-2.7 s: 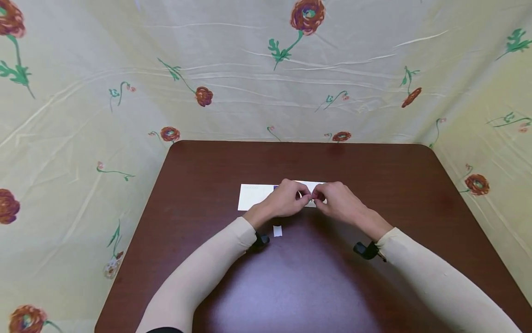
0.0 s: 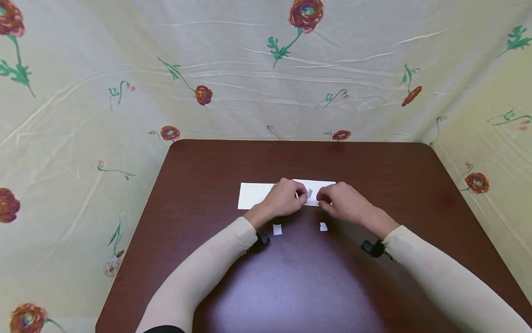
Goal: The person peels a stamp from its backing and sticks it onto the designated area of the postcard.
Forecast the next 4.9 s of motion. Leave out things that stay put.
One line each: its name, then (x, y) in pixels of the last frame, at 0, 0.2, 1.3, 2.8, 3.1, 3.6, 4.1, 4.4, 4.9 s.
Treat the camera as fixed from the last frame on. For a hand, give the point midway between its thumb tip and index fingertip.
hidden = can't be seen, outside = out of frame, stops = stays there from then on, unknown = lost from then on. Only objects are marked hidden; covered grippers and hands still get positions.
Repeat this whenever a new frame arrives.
green stamp: (309, 193) (311, 194) (315, 192) (334, 181) (333, 184) stops
left hand: (298, 196) (299, 197) (303, 191) (322, 181) (321, 183) stops
right hand: (311, 203) (307, 199) (312, 190) (330, 182) (329, 184) stops

